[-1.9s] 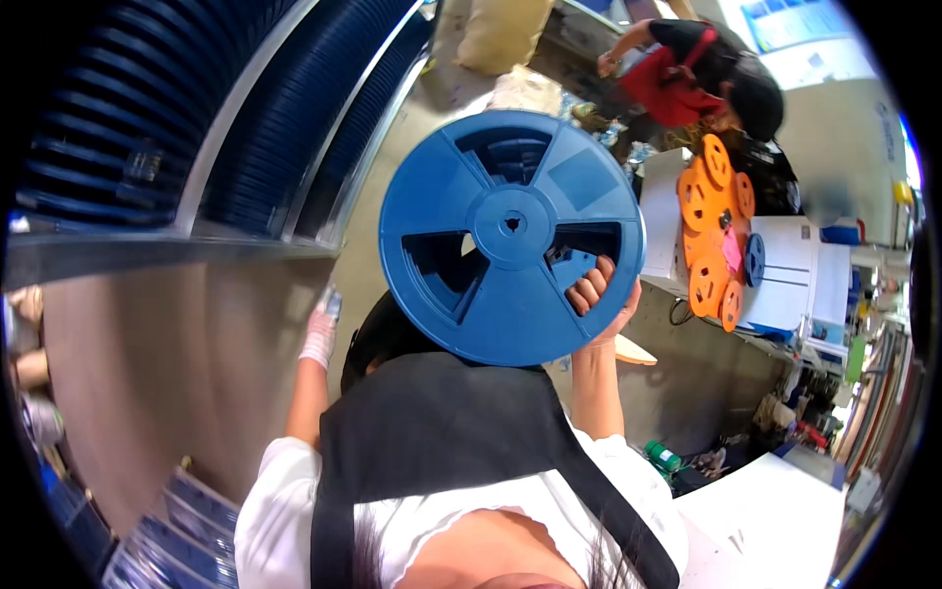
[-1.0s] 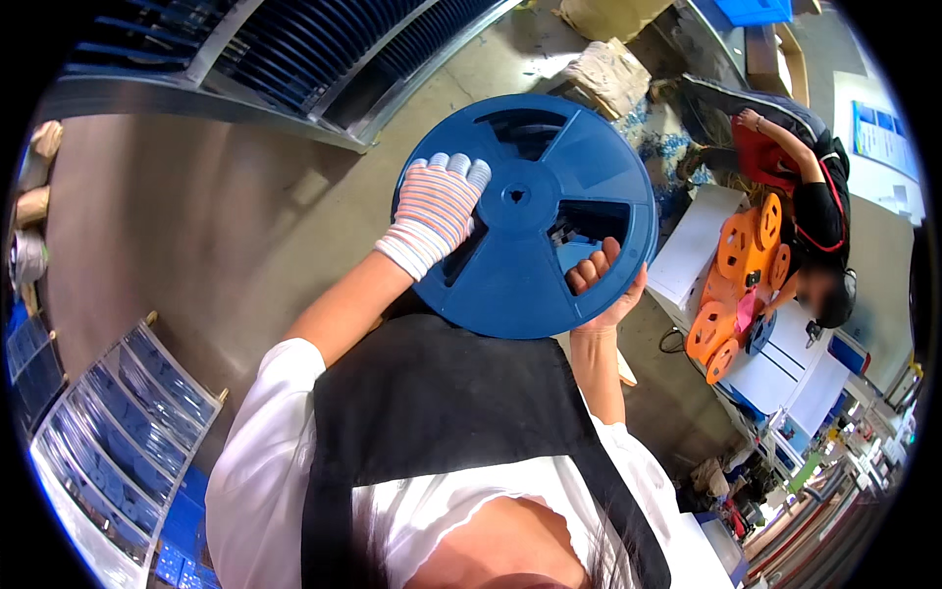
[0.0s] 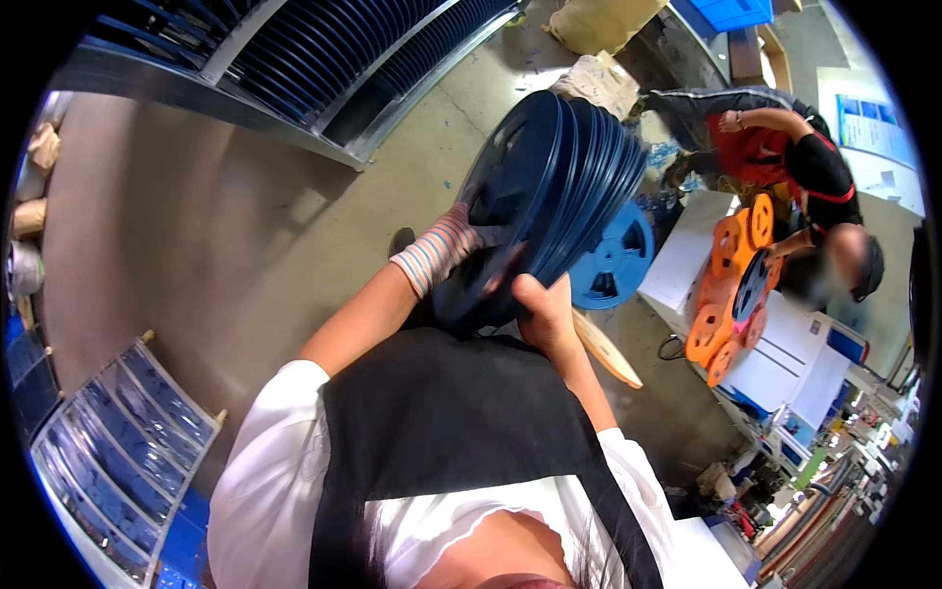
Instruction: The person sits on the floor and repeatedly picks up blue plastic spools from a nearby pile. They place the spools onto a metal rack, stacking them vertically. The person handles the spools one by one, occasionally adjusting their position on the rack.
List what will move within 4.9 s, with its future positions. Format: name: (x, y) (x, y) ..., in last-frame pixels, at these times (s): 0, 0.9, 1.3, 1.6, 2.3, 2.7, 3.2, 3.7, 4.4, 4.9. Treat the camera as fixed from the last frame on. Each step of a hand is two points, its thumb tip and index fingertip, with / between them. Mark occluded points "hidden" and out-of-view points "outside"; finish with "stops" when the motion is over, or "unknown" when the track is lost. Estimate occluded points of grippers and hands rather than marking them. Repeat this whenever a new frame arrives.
stack of blue plastic spools: (567, 199) (573, 219) (584, 219) (569, 211) (593, 229) (557, 214) (570, 212) (562, 204) (558, 204) (572, 210)
blue plastic spool: (503, 203) (359, 206) (356, 179) (455, 196) (537, 191) (512, 166) (530, 166) (515, 161) (513, 161) (526, 173)
left hand: (509, 218)/(488, 187) (311, 217)/(392, 209) (344, 190)/(400, 192) (461, 211)/(452, 186) (537, 227)/(499, 154) (504, 209)/(492, 157) (532, 210)/(511, 157) (496, 170)/(503, 174) (509, 197)/(500, 151) (529, 207)/(508, 151)
right hand: (540, 280)/(511, 260) (675, 299)/(640, 292) (685, 308)/(649, 296) (659, 288)/(608, 279) (579, 296)/(542, 278) (565, 283)/(531, 277) (568, 271)/(536, 276) (567, 269)/(533, 279) (554, 260)/(524, 274) (572, 271)/(534, 282)

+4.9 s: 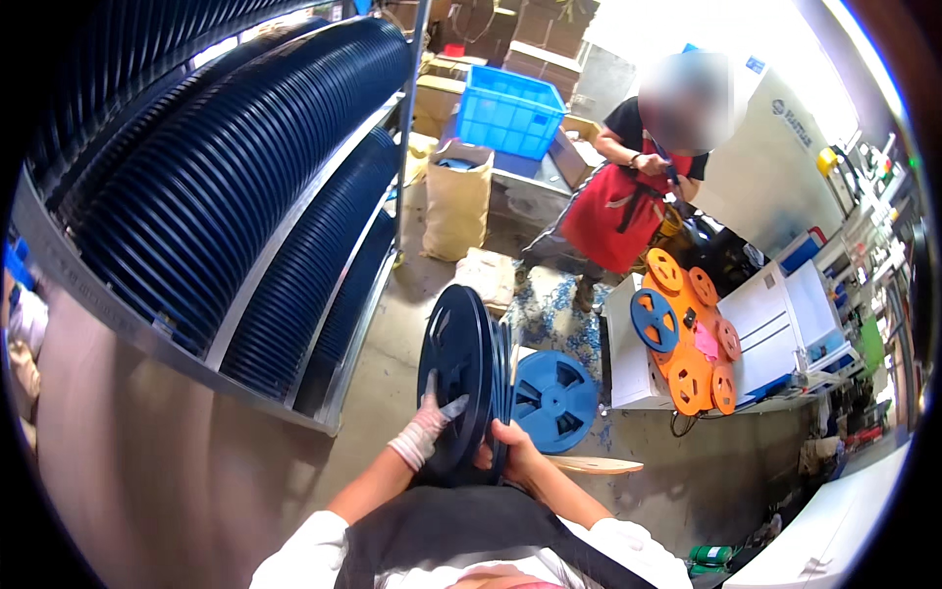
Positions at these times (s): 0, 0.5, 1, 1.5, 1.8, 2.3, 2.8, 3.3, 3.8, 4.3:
stack of blue plastic spools: (490, 386) (480, 387) (509, 397) (504, 385) (510, 386) (529, 409) (558, 386) (538, 385) (496, 388) (512, 378)
blue plastic spool: (453, 380) (443, 377) (419, 374) (378, 396) (461, 401) (399, 396) (389, 403) (353, 410) (438, 407) (393, 402)
left hand: (466, 402)/(435, 372) (452, 398)/(443, 380) (428, 401)/(415, 371) (397, 415)/(395, 408) (462, 432)/(436, 397) (390, 418)/(427, 406) (359, 429)/(411, 419) (355, 433)/(386, 414) (451, 428)/(461, 426) (409, 406)/(441, 401)
right hand: (498, 420)/(483, 442) (490, 419)/(479, 439) (586, 397)/(555, 419) (612, 396)/(579, 415) (532, 424)/(496, 441) (598, 395)/(565, 404) (649, 416)/(618, 420) (639, 404)/(610, 410) (506, 429)/(486, 429) (520, 421)/(507, 411)

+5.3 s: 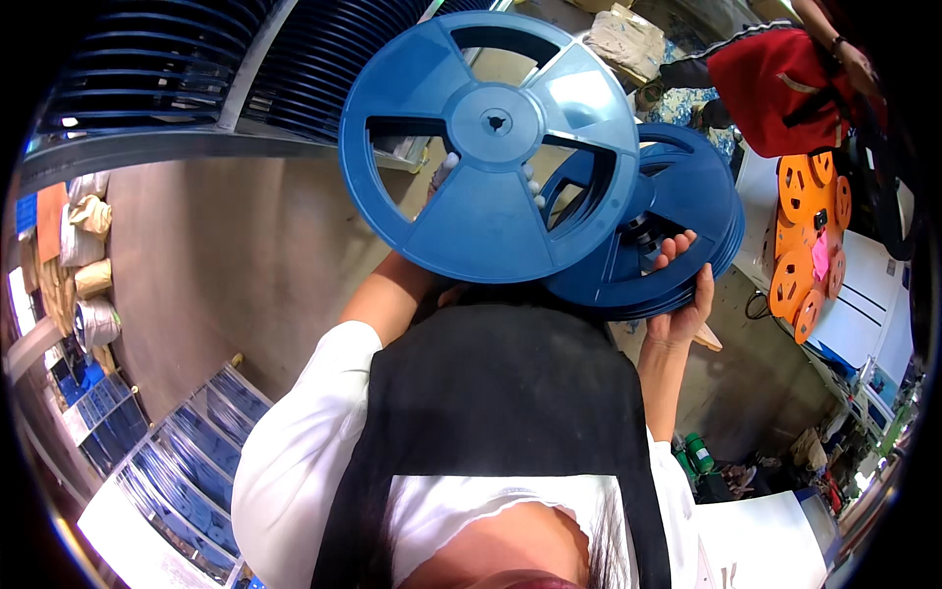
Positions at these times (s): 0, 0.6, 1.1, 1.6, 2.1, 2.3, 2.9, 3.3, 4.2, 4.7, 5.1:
stack of blue plastic spools: (651, 228) (568, 201) (535, 159) (513, 133) (504, 125) (508, 128) (514, 124) (523, 111) (512, 108) (510, 115) (505, 119)
blue plastic spool: (490, 147) (446, 202) (435, 150) (400, 110) (396, 91) (388, 84) (393, 90) stops
blue plastic spool: hidden (559, 201) (528, 159) (507, 133) (499, 127) (503, 129) (507, 125) (517, 111) (510, 103) (502, 115) (498, 118)
left hand: (451, 151)/(521, 153) (464, 202)/(474, 195) (450, 152)/(449, 147) (405, 108)/(409, 101) (399, 86)/(401, 82) (389, 81)/(392, 78) (382, 102)/(389, 100) (429, 137)/(430, 136) (449, 131)/(440, 119) (514, 120)/(510, 98) (512, 121)/(507, 95)
right hand: (708, 267)/(690, 231) (585, 211)/(566, 207) unknown

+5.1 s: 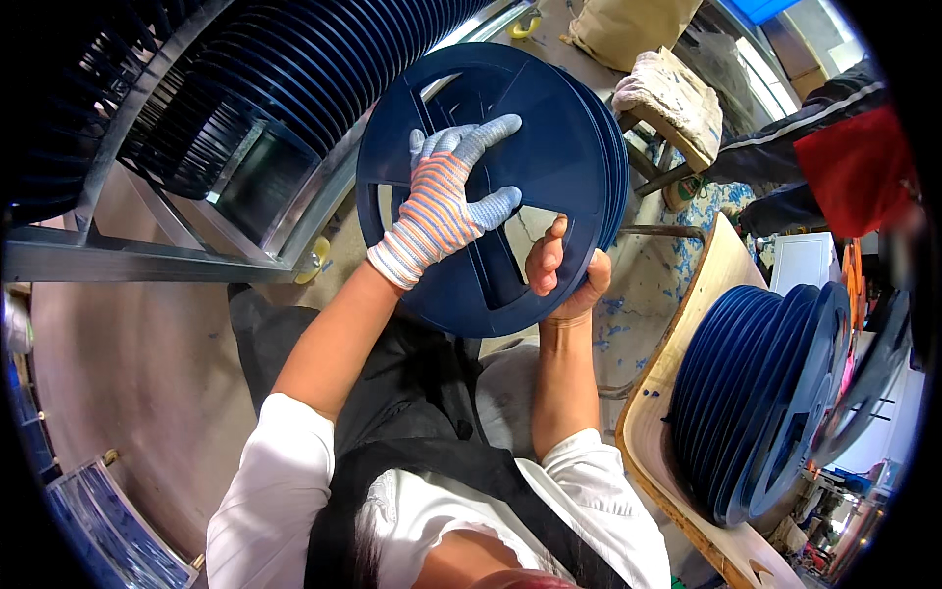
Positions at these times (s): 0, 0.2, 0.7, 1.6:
stack of blue plastic spools: (497, 188) (500, 188) (508, 181) (564, 190)
blue plastic spool: (480, 183) (482, 184) (480, 177) (387, 196)
left hand: (512, 195)/(513, 125) (507, 185)/(511, 127) (441, 206)/(404, 157) (343, 217)/(419, 198)
right hand: (597, 254)/(558, 221) (601, 255)/(560, 222) (575, 254)/(537, 217) (650, 226)/(617, 214)

